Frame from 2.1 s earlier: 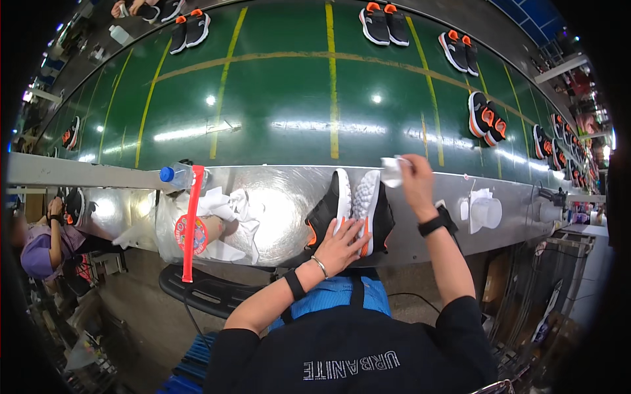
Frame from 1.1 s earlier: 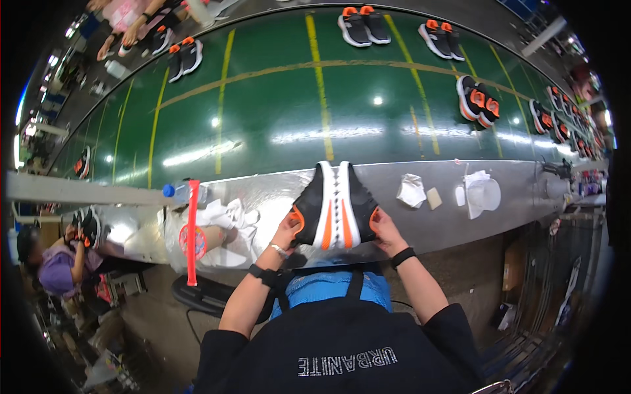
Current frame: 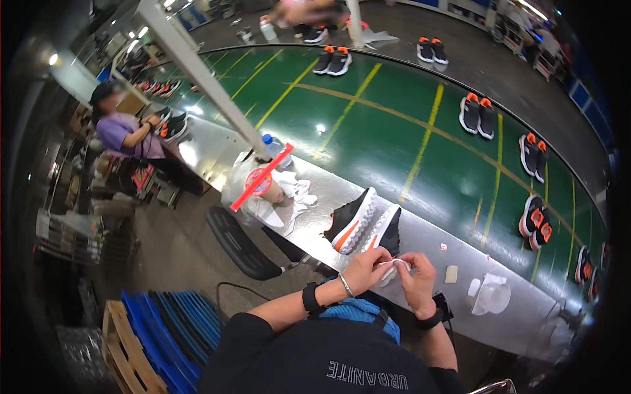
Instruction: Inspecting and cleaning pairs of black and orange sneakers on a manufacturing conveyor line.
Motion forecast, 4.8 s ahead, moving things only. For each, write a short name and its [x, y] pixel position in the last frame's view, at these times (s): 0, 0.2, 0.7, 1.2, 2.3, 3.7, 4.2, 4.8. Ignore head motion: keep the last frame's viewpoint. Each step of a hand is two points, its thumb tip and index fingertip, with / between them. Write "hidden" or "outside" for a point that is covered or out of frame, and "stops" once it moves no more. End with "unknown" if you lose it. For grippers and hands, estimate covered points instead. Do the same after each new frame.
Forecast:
white wiping cloth: [391, 269] [376, 256] [337, 213] [351, 211] [351, 235] [302, 184] [315, 186] [314, 197]
drink cup with red straw: [264, 184] [264, 184] [264, 184] [268, 185] [205, 174] [217, 146] stops
clear plastic bottle with blue cap: [277, 153] [277, 153] [277, 153] [277, 153] [277, 153] [273, 153] [288, 166] [286, 166]
left hand: [387, 266]/[387, 259] [376, 249]/[376, 246] [326, 219]/[330, 208] [272, 190]/[259, 167] [210, 178]/[196, 162] [282, 165]/[266, 146] [293, 176]/[292, 152] [290, 181]/[306, 172]
right hand: [397, 265]/[400, 261] [380, 254]/[383, 247] [341, 211]/[340, 203] [351, 212]/[352, 208] [354, 231]/[354, 226] [311, 178]/[313, 175] [319, 184]/[321, 180] [312, 194]/[314, 192]

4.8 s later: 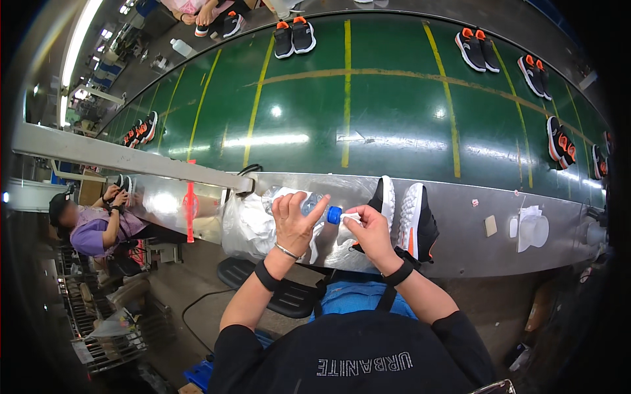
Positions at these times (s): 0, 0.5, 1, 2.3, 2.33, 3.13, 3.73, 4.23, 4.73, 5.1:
white wiping cloth: [350, 223] [334, 218] [388, 262] [411, 209] [412, 213] [427, 239] [414, 215] [410, 224] [421, 244] [415, 265]
clear plastic bottle with blue cap: [301, 205] [294, 199] [259, 182] stops
left hand: [310, 215]/[327, 198] [294, 212]/[313, 198] [265, 185]/[246, 173] [396, 230]/[386, 217] [396, 231]/[386, 217] [401, 243]/[381, 226] [404, 245]/[387, 229] [391, 236]/[389, 229] [389, 229]/[391, 224] unknown
right hand: [345, 220]/[345, 215] [329, 216]/[330, 212] [389, 255]/[387, 249] [411, 203]/[414, 200] [410, 206]/[413, 203] [429, 229]/[428, 226] [413, 210]/[414, 204] [410, 224]/[413, 222] [417, 249]/[419, 244] [416, 264]/[416, 262]

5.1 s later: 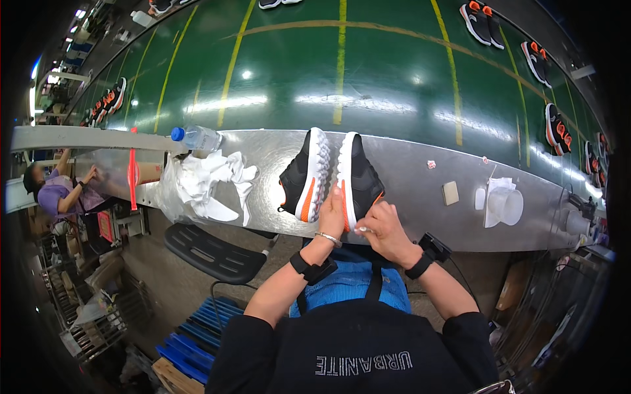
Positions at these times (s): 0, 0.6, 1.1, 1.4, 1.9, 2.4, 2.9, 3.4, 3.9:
black and orange sneaker: [306, 177] [306, 177] [306, 177] [306, 177] [306, 177] [305, 176] [299, 190] [285, 217] [291, 228]
black and orange sneaker: [356, 179] [352, 179] [346, 187] [344, 188] [355, 191] stops
white wiping cloth: [362, 230] [373, 221] [379, 196] [369, 187] [409, 181] [408, 180] [398, 182] [295, 194] hidden
right hand: [361, 229]/[361, 227] [370, 219]/[374, 214] [376, 206]/[377, 202] [367, 187]/[370, 182] [404, 194]/[413, 174] [370, 218]/[381, 198] [403, 184]/[405, 179] [295, 202]/[297, 201] [296, 191]/[298, 187]

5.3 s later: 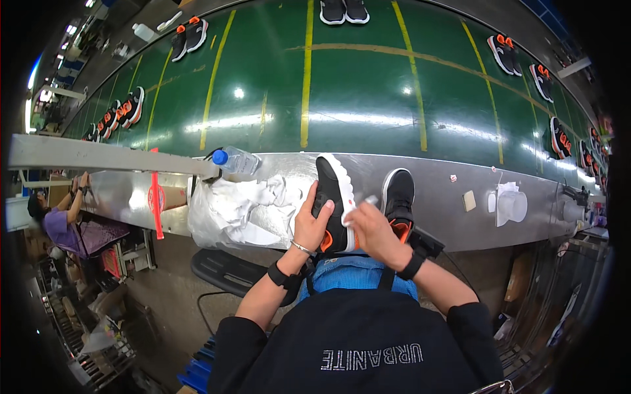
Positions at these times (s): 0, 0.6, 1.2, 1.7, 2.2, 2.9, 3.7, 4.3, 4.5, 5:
black and orange sneaker: [333, 202] [340, 190] [360, 200] [367, 201] [352, 209] [350, 207] [349, 202] [344, 238] [339, 237] [339, 240]
white wiping cloth: [363, 206] [444, 220] [447, 215] [447, 215] [447, 215] [447, 215] [447, 215] [440, 212] [408, 200] [332, 216]
left hand: [329, 204]/[315, 183] [334, 189]/[316, 169] [355, 224]/[343, 189] [355, 229]/[344, 187] [341, 210]/[335, 195] [336, 200]/[335, 189] [339, 203]/[333, 181] [332, 232]/[327, 216] [335, 237]/[324, 219] [338, 238]/[327, 218]
right hand: [355, 224]/[350, 222] [450, 214]/[452, 204] [389, 231]/[402, 211] [399, 234]/[417, 209] [401, 214]/[407, 197] [407, 203]/[405, 191] [415, 204]/[418, 193] [446, 201]/[446, 195] [413, 206]/[412, 200] [346, 212]/[345, 210]

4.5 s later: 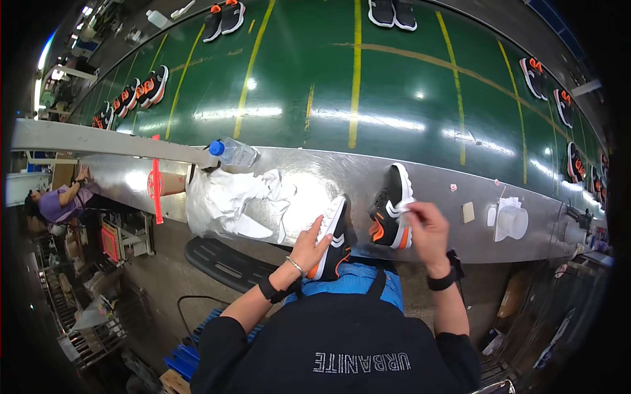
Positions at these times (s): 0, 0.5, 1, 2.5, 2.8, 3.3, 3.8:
black and orange sneaker: [331, 238] [334, 242] [334, 242] [321, 225] [338, 229] [335, 230] [338, 223]
white wiping cloth: [402, 208] [323, 216] [323, 213] [512, 233] [530, 224] [325, 220] [338, 221]
left hand: [328, 238]/[319, 218] [331, 239]/[323, 217] [337, 244]/[328, 219] [311, 218]/[301, 203] [327, 227]/[316, 202] [341, 242]/[329, 213] [343, 243]/[333, 212]
right hand: [410, 215]/[409, 208] [341, 214]/[340, 211] [343, 207]/[342, 205] [507, 224]/[508, 224] [527, 223]/[528, 220] [343, 216]/[342, 212] [352, 203]/[353, 198]

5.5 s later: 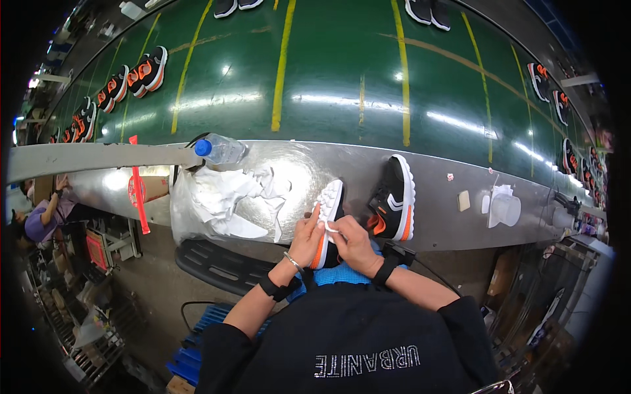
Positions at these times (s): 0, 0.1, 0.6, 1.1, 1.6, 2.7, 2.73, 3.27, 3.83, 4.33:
black and orange sneaker: [326, 223] [326, 221] [330, 196] [326, 178] [328, 190] [338, 199] stops
black and orange sneaker: [393, 199] [393, 199] [393, 199] [393, 199] [393, 199] [404, 193] [405, 192] [422, 195] [422, 197] [406, 201]
white wiping cloth: [330, 228] [326, 238] [350, 223] [375, 232] [443, 205] [419, 174] [420, 169] [457, 171] [441, 182] [427, 192]
left hand: [322, 226]/[319, 206] [319, 226]/[316, 206] [327, 197]/[315, 176] [304, 170]/[329, 166] [312, 186]/[339, 183] [406, 230]/[391, 227] [409, 229]/[395, 227] [424, 240]/[423, 228] [427, 244]/[426, 239] [393, 248]/[399, 230]
right hand: [335, 232]/[333, 225] [331, 242]/[328, 235] [352, 224]/[349, 216] [372, 237]/[373, 230] [454, 198]/[452, 195] [418, 171]/[419, 167] [418, 165]/[419, 161] [457, 173]/[457, 168] [418, 201]/[421, 196] [429, 198]/[430, 187]

